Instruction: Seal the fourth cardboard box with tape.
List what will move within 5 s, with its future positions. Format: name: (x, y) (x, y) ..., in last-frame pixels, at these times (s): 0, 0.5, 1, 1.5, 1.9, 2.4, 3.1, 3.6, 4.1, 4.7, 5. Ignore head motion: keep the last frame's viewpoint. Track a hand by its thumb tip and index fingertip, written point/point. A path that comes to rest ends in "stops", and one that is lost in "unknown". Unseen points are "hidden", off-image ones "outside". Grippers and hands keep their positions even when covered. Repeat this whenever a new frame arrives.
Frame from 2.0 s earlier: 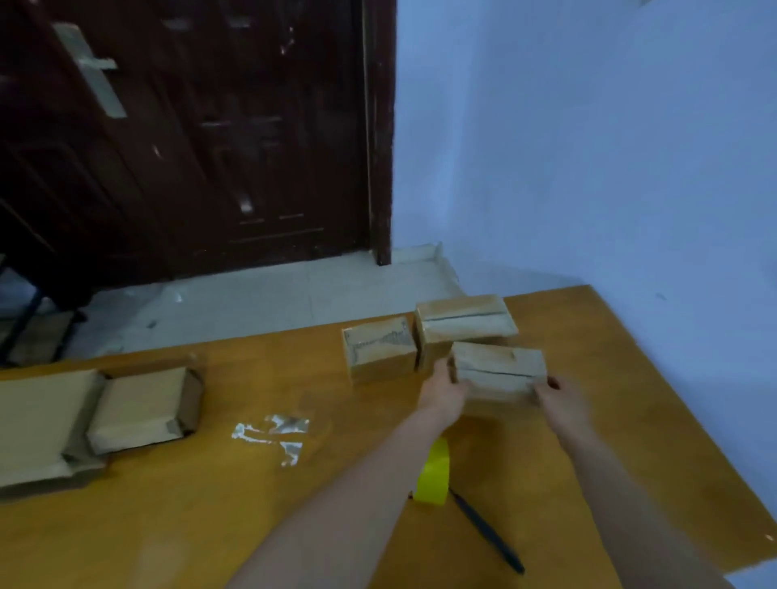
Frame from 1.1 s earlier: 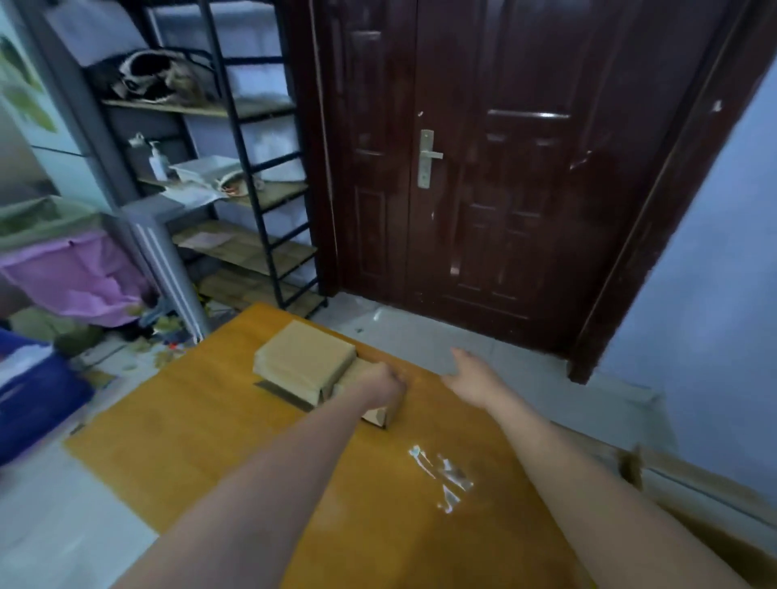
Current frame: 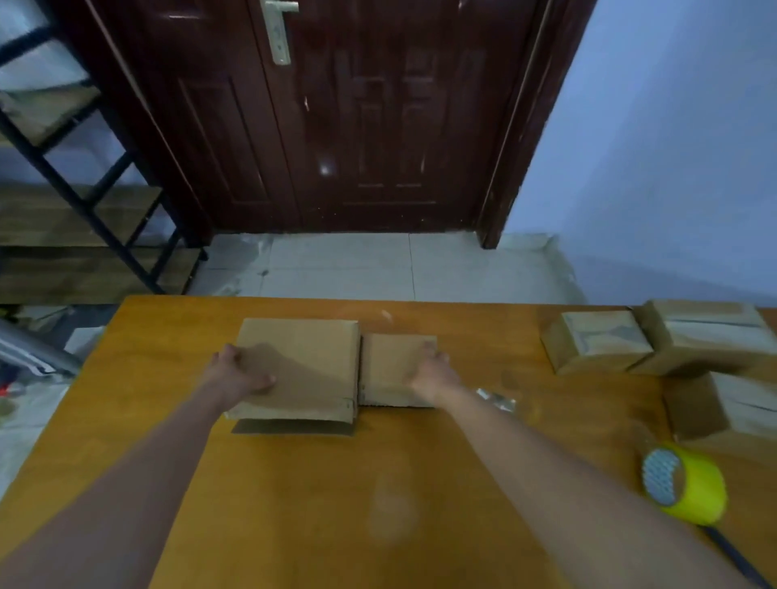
large cardboard box: (297, 374) (426, 431) (447, 461) (402, 439) stops
small cardboard box: (397, 370) (534, 433) (543, 448) (540, 452) (551, 476) (547, 467) (575, 467) (560, 472) stops
yellow tape roll: (684, 483) (684, 483) (684, 483) (684, 483) (684, 483) (684, 483) (700, 486) outside outside (719, 471) (693, 463)
left hand: (274, 377)/(237, 355) (420, 444)/(370, 410) (540, 471)/(525, 447) (553, 480)/(509, 430) (563, 466)/(518, 446) (557, 440)/(522, 422) (644, 450)/(600, 429) (730, 427)/(681, 419) (615, 381)/(643, 408) (558, 439)/(571, 450) (540, 459)/(557, 461)
right hand: (403, 376)/(427, 339) (563, 440)/(578, 404) (590, 467)/(589, 412) (583, 480)/(583, 425) (595, 448)/(589, 439) (648, 419)/(656, 433) (642, 439)/(651, 431) (763, 479)/(728, 443) (771, 431)/(771, 371) (721, 472)/(676, 428) (702, 453)/(668, 428)

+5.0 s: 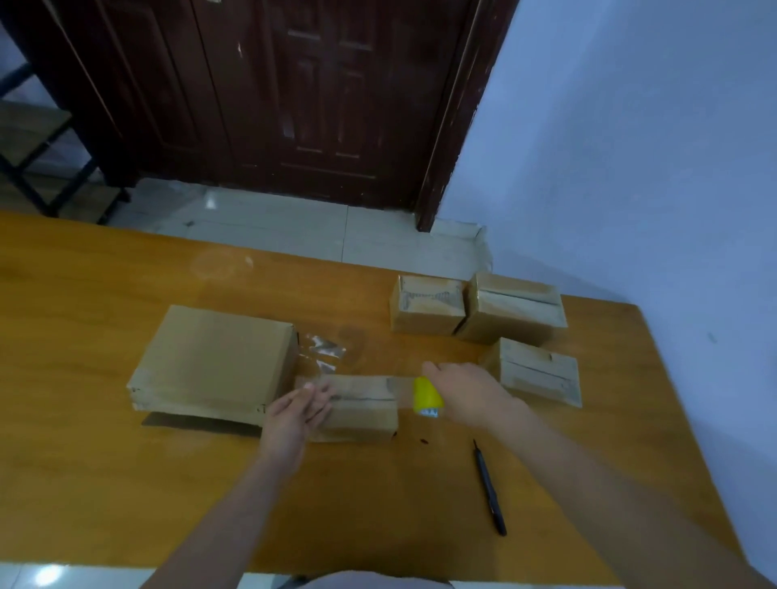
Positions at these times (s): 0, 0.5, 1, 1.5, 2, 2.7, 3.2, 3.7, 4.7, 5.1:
small cardboard box: (357, 407) (357, 407) (357, 407) (357, 407) (357, 407) (357, 407) (370, 416) (365, 409) (367, 396) (368, 396)
yellow tape roll: (427, 397) (413, 403) (404, 406) (407, 405) (409, 408) (428, 434) (423, 434) (421, 452) (438, 485) (438, 485)
black utility knife: (489, 488) (489, 488) (489, 488) (489, 488) (489, 488) (489, 488) (489, 488) (489, 488) (489, 484) (469, 438)
left hand: (312, 387)/(331, 391) (299, 392)/(319, 401) (298, 397)/(300, 433) (303, 398)/(312, 409) (299, 409)/(301, 418) (294, 408)/(290, 405) (353, 391)/(333, 375) (378, 400)/(368, 388) (425, 451)/(387, 387) (431, 452)/(385, 390)
right hand: (448, 394)/(430, 373) (415, 411)/(406, 388) (408, 412)/(398, 387) (416, 413)/(405, 391) (415, 415)/(405, 395) (421, 446)/(422, 413) (415, 446)/(419, 412) (404, 463)/(410, 426) (476, 478)/(492, 462) (463, 437)/(449, 426)

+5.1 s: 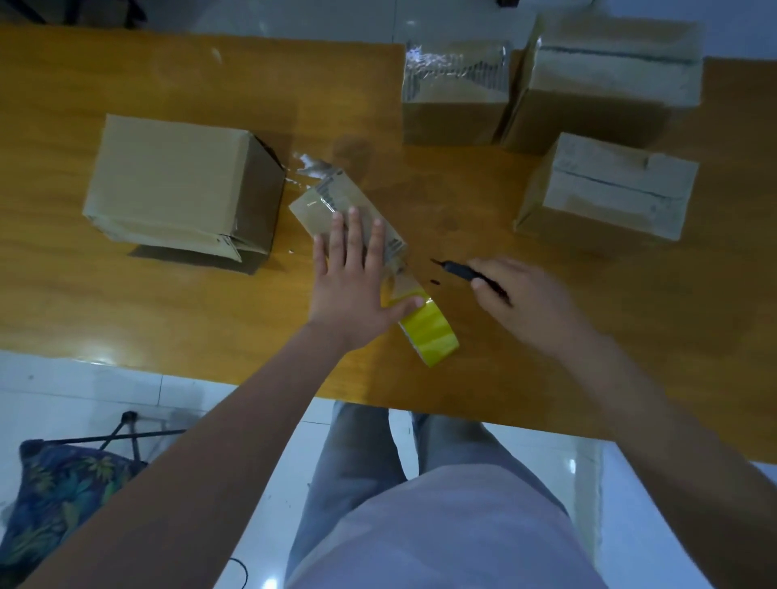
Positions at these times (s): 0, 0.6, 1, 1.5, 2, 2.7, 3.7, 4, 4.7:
small cardboard box: (347, 223) (349, 222) (349, 222) (349, 221) (351, 220) (360, 237) (379, 252) stops
yellow tape roll: (427, 330) (427, 330) (419, 331) (418, 330) (421, 335) (475, 279) hidden hidden hidden
black utility knife: (474, 277) (462, 262) (486, 275) stops
left hand: (423, 292)/(373, 216) (424, 292)/(373, 215) (423, 284)/(374, 215) (410, 268)/(375, 215) (393, 260)/(376, 222) (417, 234)/(383, 200) unknown
right hand: (471, 276)/(457, 263) (467, 266)/(475, 254) (404, 280)/(395, 288) (413, 264)/(394, 282) (407, 293)/(396, 295) (462, 227)/(450, 233) unknown

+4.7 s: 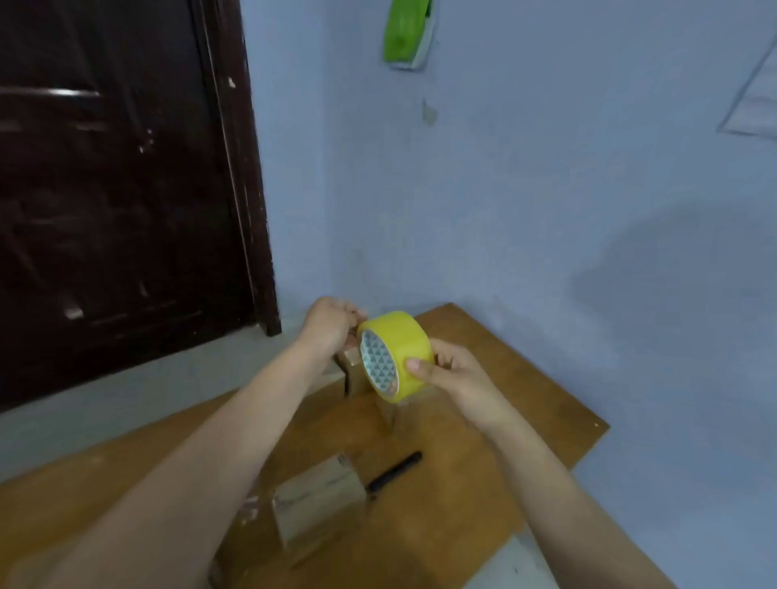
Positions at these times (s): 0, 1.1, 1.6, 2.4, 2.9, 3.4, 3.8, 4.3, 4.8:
small cardboard box: (319, 504) (319, 504) (319, 504) (303, 466) stops
yellow tape roll: (395, 356) (383, 522) (376, 531) (359, 503) (359, 528) (364, 543) stops
black utility knife: (395, 472) (395, 472) (395, 472) (395, 472) (395, 472) (395, 472) (391, 466) (371, 453) (380, 418)
left hand: (353, 320)/(360, 321) (338, 429)/(338, 433) (336, 442)/(341, 447) (327, 437)/(327, 439) (350, 479)/(335, 450) (357, 487)/(336, 443) (357, 492)/(335, 440) stops
right hand: (402, 359)/(392, 357) (368, 486)/(385, 518) (363, 503)/(369, 528) (351, 479)/(349, 496) (350, 495)/(360, 517) (357, 488)/(364, 518) (392, 475)/(388, 463) (394, 480)/(388, 476) (379, 488)/(375, 476)

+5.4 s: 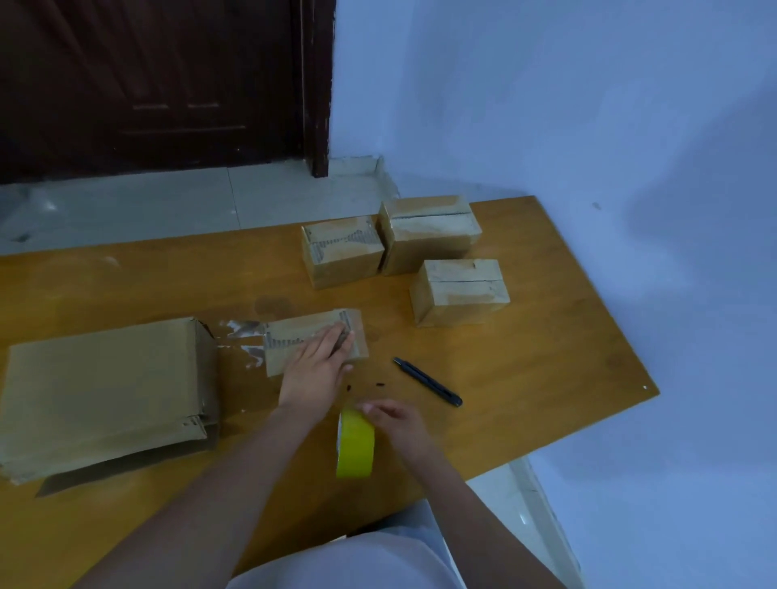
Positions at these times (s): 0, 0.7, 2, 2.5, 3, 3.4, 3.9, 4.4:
yellow tape roll: (354, 443) (380, 414) (381, 411) (381, 413) (394, 407) (390, 404) (373, 379) (388, 400)
left hand: (343, 380)/(343, 346) (362, 326)/(346, 310) (340, 390)/(339, 375) (338, 392)/(346, 357) (345, 376)/(329, 330) (349, 357)/(341, 318) (364, 323)/(367, 329) (360, 286)/(362, 302)
right hand: (365, 409)/(356, 409) (391, 380)/(383, 378) (392, 376)/(383, 375) (392, 380)/(384, 379) (409, 379)/(403, 376) (397, 361)/(388, 359) (380, 317)/(381, 307) (382, 362)/(383, 395)

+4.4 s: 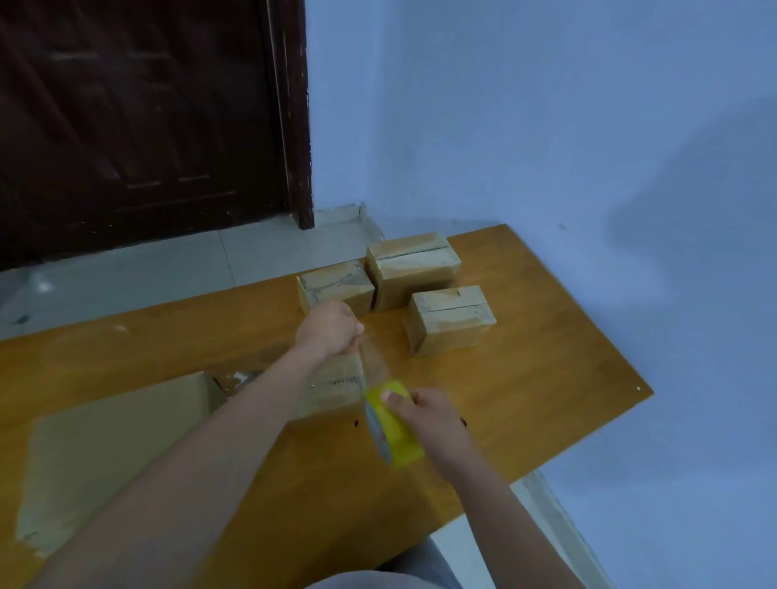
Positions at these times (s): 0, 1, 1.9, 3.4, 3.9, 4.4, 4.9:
yellow tape roll: (393, 424) (377, 430) (374, 427) (372, 445) (372, 445) (374, 449) (369, 451)
left hand: (356, 322)/(359, 336) (349, 331)/(354, 334) (334, 343)/(335, 336) (365, 412)/(354, 361) (366, 411)/(355, 358) (366, 410)/(355, 358) (354, 388)/(349, 379)
right hand: (383, 388)/(388, 420) (370, 411)/(371, 430) (366, 406)/(362, 417) (427, 399)/(426, 398) (427, 411)/(417, 403) (366, 415)/(358, 415) (377, 427)/(369, 417)

